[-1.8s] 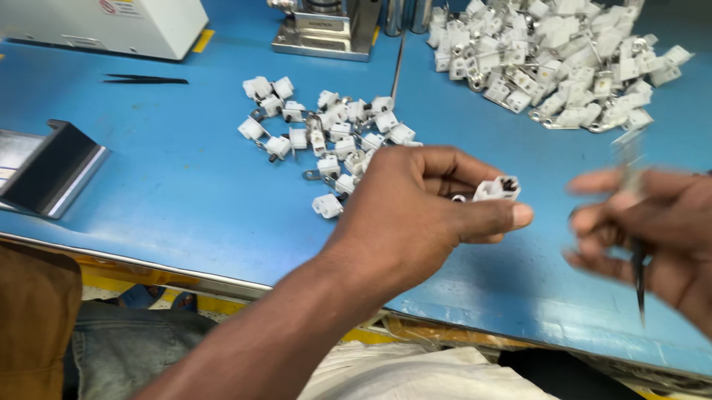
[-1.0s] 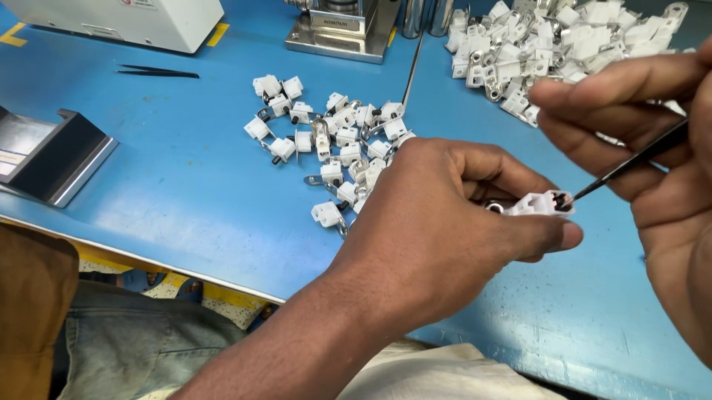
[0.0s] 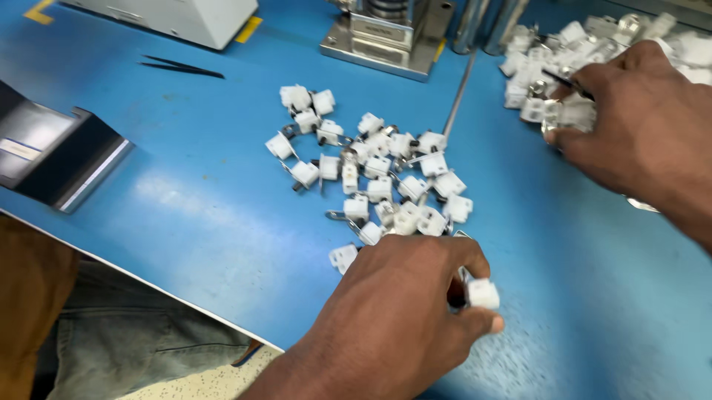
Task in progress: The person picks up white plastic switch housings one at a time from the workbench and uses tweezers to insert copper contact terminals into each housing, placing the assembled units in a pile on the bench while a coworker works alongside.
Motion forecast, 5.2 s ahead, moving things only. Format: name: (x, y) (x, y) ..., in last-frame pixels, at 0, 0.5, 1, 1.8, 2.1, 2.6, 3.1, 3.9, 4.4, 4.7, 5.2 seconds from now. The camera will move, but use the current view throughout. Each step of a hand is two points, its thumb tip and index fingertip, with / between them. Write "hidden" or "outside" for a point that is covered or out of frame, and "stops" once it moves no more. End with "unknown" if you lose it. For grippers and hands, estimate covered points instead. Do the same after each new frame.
black tweezers: (570, 84) (647, 251) outside outside outside (699, 249) (606, 95) outside outside outside outside
white plastic switch housing: (482, 293) (480, 276) (478, 258) (478, 258) (478, 258) (478, 258) (478, 258) (478, 258) hidden hidden hidden
white plastic switch housing: (573, 114) (553, 262) (659, 375) (588, 344) (656, 375) (528, 346) (468, 282) (468, 282) hidden hidden hidden
white plastic switch housing: hidden hidden hidden hidden hidden hidden (559, 117) (571, 389) (574, 354) (556, 336) (584, 319)
black and copper contact terminal: hidden hidden (686, 312) (589, 321) (648, 335) hidden hidden hidden hidden hidden hidden
black and copper contact terminal: hidden hidden hidden hidden hidden hidden hidden (695, 300) (587, 294) (580, 341) (609, 325)
left hand: (497, 327)/(477, 300) (609, 323)/(592, 285) outside/(633, 373) (643, 387)/(591, 328) outside/(630, 363) (576, 385)/(530, 351) (497, 219)/(467, 193) outside outside/(581, 370) outside/(566, 340) (655, 389)/(602, 310)
right hand: (553, 137)/(575, 89) (622, 264)/(610, 270) (689, 325)/(698, 310) (710, 268)/(666, 251) outside (700, 207)/(681, 186) (553, 139)/(589, 121) (691, 312)/(698, 297) (635, 329)/(639, 316) (684, 254)/(686, 213) outside/(692, 202)

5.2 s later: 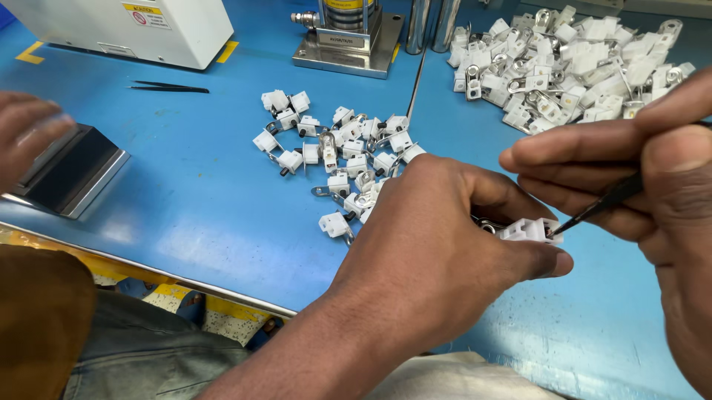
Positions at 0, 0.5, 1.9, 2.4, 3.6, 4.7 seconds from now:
black tweezers: (617, 194) (567, 178) hidden (697, 213) (668, 227) (584, 202)
white plastic switch housing: (531, 231) (503, 226) hidden hidden hidden hidden
white plastic switch housing: hidden hidden (562, 261) (523, 253) (526, 248) (512, 232)
bunch of black and copper contact terminals: hidden hidden (700, 247) (632, 260) (620, 255) (620, 255)
left hand: (584, 265)/(545, 225) (536, 254)/(510, 255) (588, 267)/(553, 260) (554, 285)/(528, 259) (550, 277)/(531, 246) (533, 262)/(523, 233)
right hand: (671, 113)/(593, 128) (622, 127)/(573, 127) outside/(705, 198) (691, 226)/(636, 208) (555, 253)/(555, 229) (676, 146)/(618, 136)

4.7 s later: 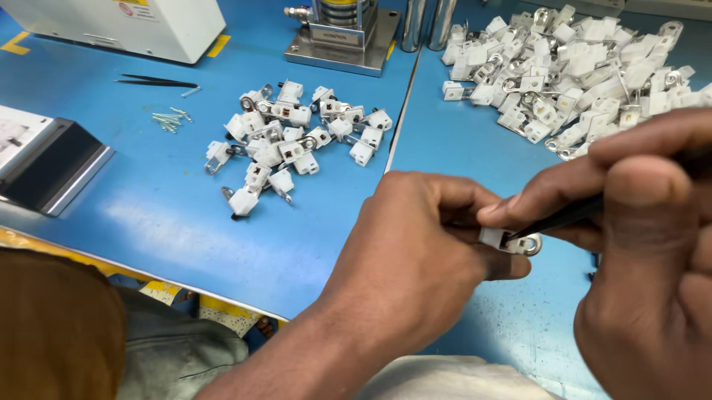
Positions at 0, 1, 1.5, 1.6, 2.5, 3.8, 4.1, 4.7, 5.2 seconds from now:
black tweezers: (573, 212) (461, 85) (604, 238) (689, 233) (588, 259) (700, 225) (616, 212) (626, 207) (688, 222)
white plastic switch housing: (501, 239) (390, 210) (349, 202) stops
white plastic switch housing: (454, 90) (458, 95) (476, 263) (486, 275) (456, 264) (447, 215) (439, 257) (455, 246) (487, 219)
black and copper contact terminal: hidden hidden hidden hidden (499, 246) (539, 194) (525, 241) (516, 228) (524, 207)
left hand: (522, 270)/(514, 239) (409, 218)/(400, 224) (504, 268)/(482, 275) (509, 292)/(488, 292) (482, 238)/(496, 258) (539, 206)/(533, 204) (530, 251)/(524, 257) (502, 252)/(501, 257) (512, 264)/(484, 261)
right hand: (668, 158)/(610, 143) (455, 112)/(453, 81) (540, 278)/(535, 224) (610, 249)/(601, 219) (525, 265)/(536, 262) (564, 210)/(560, 202) (518, 236)/(522, 228) (522, 231)/(522, 219) (528, 220)/(546, 203)

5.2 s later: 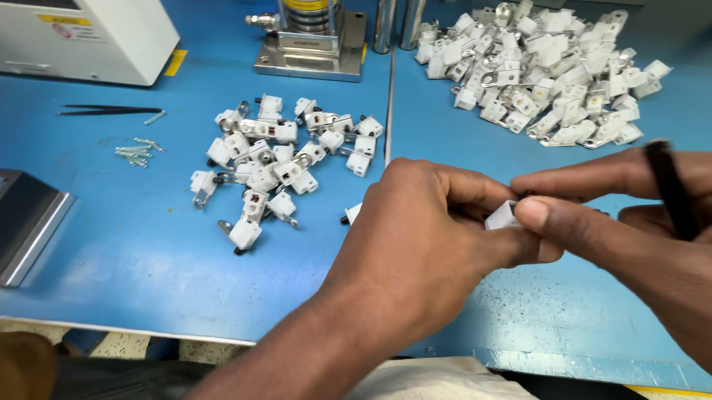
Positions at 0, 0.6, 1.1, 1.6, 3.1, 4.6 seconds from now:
black tweezers: (673, 194) (626, 129) (634, 220) (686, 220) (590, 159) hidden
white plastic switch housing: (503, 217) (603, 233) (584, 183) (554, 195) (541, 191) hidden
black and copper contact terminal: (523, 197) (558, 213) (546, 180) (549, 193) (524, 198) hidden
left hand: (535, 257)/(501, 256) (604, 251)/(567, 231) (511, 191)/(532, 173) (537, 225)/(522, 204) (581, 223)/(549, 197) (397, 225)/(365, 210)
right hand: (531, 210)/(540, 190) (586, 163)/(568, 155) (570, 187)/(542, 184) (562, 207)/(557, 179) (670, 112)/(586, 149) (481, 119)/(473, 91)

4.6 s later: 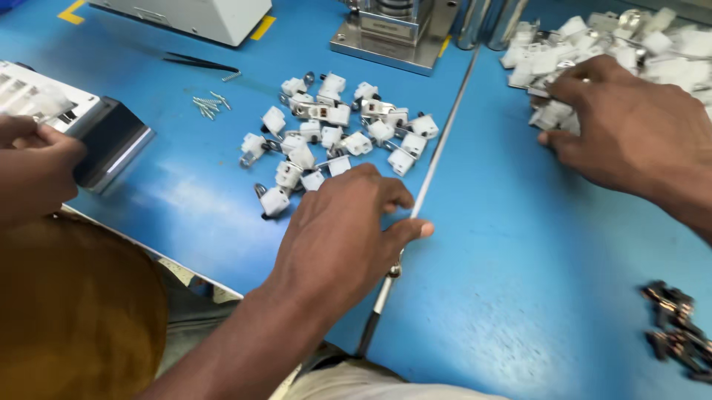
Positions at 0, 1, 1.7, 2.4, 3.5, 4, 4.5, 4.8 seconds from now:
black tweezers: hidden (689, 341) outside outside outside (588, 76) (581, 194) outside
white plastic switch housing: hidden (511, 189) (605, 289) (628, 283) (635, 266) (438, 236) (437, 225) (436, 218)
white plastic switch housing: hidden hidden hidden hidden hidden hidden (516, 217) (518, 291)
black and copper contact terminal: hidden (641, 335) (608, 248) (636, 251) (626, 253) hidden hidden hidden
left hand: (425, 234)/(399, 209) (519, 197)/(524, 187) (632, 313)/(599, 294) (649, 316)/(614, 290) (683, 315)/(624, 284) (450, 270)/(418, 263) (561, 237)/(534, 233) (551, 311)/(528, 310)
right hand: (565, 142)/(565, 109) (628, 336)/(653, 319) (667, 268)/(656, 246) (660, 262)/(678, 242) outside/(703, 140) (574, 113)/(590, 102) (555, 241)/(569, 204) (647, 293)/(661, 270)

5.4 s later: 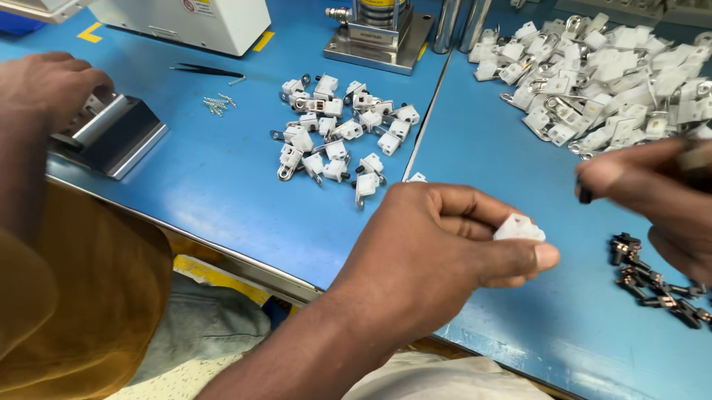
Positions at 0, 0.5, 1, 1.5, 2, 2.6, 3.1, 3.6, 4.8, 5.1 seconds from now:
black tweezers: (690, 164) outside (677, 178) (609, 162) (611, 155) (608, 137) (637, 131) (681, 188) (586, 72) (629, 65)
white plastic switch housing: (518, 230) (546, 201) (531, 217) (530, 217) (535, 188) (532, 165) (561, 155) (613, 215) (402, 197) (394, 178)
black and copper contact terminal: (585, 189) (561, 198) (538, 215) (539, 216) (544, 193) (544, 167) (565, 166) hidden hidden hidden
left hand: (552, 255)/(528, 240) (580, 239)/(535, 209) (559, 254)/(530, 238) (555, 256)/(533, 248) (577, 219)/(552, 220) (554, 195)/(531, 205) (603, 175)/(588, 161) (641, 237)/(606, 213) (415, 211)/(398, 218) (451, 174)/(421, 147)
right hand: (565, 189)/(567, 193) (619, 196)/(604, 198) outside/(686, 87) (666, 105)/(616, 105) (663, 92)/(603, 96) (642, 85)/(570, 116) outside/(610, 124) outside/(642, 115) (564, 113)/(584, 89) (564, 111)/(585, 85)

